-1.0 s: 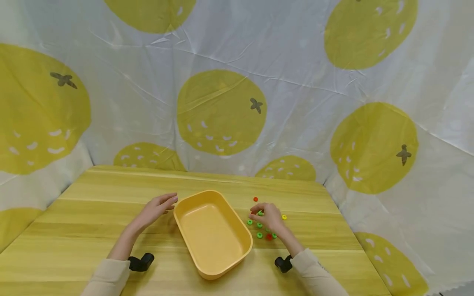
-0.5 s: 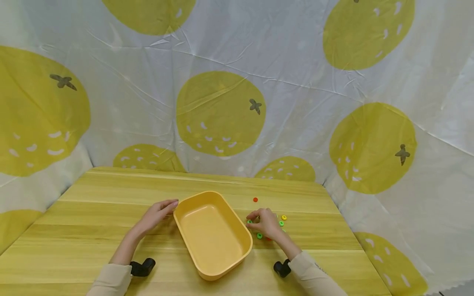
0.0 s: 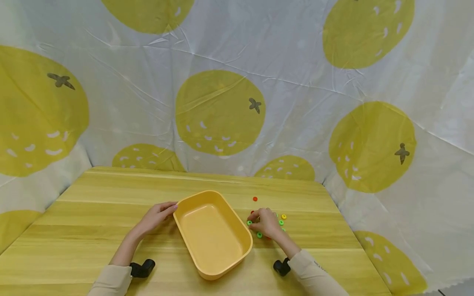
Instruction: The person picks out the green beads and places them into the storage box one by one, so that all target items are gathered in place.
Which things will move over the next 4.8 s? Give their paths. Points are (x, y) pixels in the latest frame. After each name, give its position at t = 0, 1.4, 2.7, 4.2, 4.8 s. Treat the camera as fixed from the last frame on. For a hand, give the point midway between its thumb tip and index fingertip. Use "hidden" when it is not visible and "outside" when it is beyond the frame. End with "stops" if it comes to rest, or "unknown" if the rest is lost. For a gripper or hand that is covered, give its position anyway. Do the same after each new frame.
green ring bead: (250, 222) (213, 191) (195, 219) stops
right hand: (243, 225) (207, 193) (189, 221) (253, 203) (255, 214)

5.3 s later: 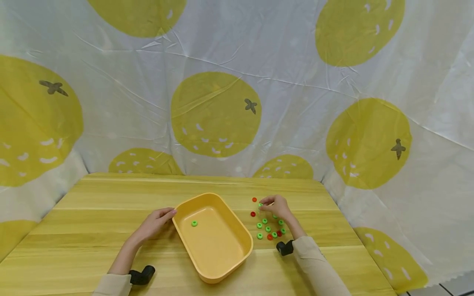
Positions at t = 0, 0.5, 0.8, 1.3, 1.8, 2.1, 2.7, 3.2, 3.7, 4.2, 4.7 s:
green ring bead: (261, 205) (238, 187) (220, 187) (197, 204) (198, 215) stops
right hand: (255, 207) (232, 189) (214, 189) (192, 207) (193, 218) (192, 220) (198, 205) (229, 188) (258, 195) (267, 215) (268, 217)

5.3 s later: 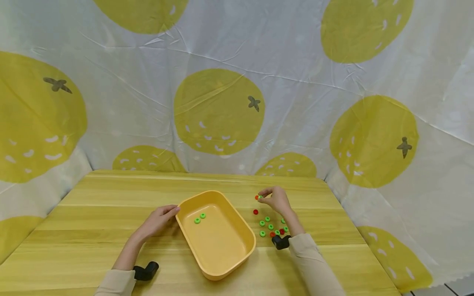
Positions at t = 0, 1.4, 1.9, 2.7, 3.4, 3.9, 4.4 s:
green ring bead: (261, 197) (193, 213) (190, 219) stops
right hand: (254, 199) (185, 216) (182, 222) (183, 217) (206, 191) (238, 192) (259, 206)

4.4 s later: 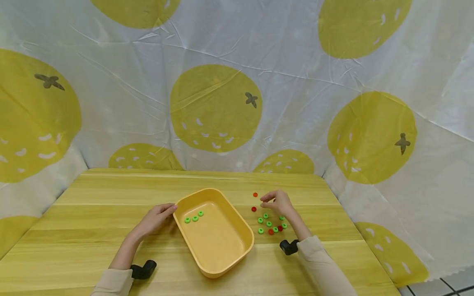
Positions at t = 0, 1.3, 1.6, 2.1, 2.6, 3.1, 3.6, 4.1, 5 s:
green ring bead: (265, 215) (266, 208) (261, 199) (231, 187) (206, 192) (196, 206) (194, 211) stops
right hand: (256, 203) (260, 210) (253, 201) (224, 189) (199, 194) (189, 209) (187, 213) (186, 213) (196, 197)

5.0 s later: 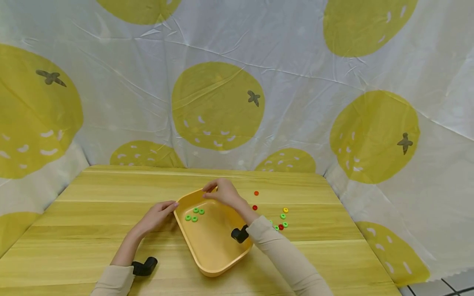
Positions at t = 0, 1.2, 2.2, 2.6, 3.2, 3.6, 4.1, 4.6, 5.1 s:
green ring bead: (261, 218) (261, 218) (262, 218) (262, 216) (252, 193) (228, 184) (205, 198) (202, 218) (204, 220)
right hand: (198, 195) (252, 201) (255, 220) (255, 218) (245, 195) (221, 187) (199, 201) (198, 220) (197, 219)

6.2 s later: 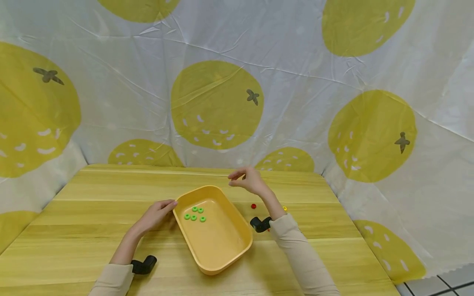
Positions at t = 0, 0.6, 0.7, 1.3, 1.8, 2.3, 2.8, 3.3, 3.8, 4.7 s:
green ring bead: (261, 227) (261, 227) (261, 227) (261, 227) (260, 227) (260, 227) (259, 213) (232, 191) (208, 191) (206, 211)
right hand: (223, 182) (252, 192) (254, 196) (256, 221) (254, 228) (254, 230) (252, 215) (226, 193) (201, 193) (203, 212)

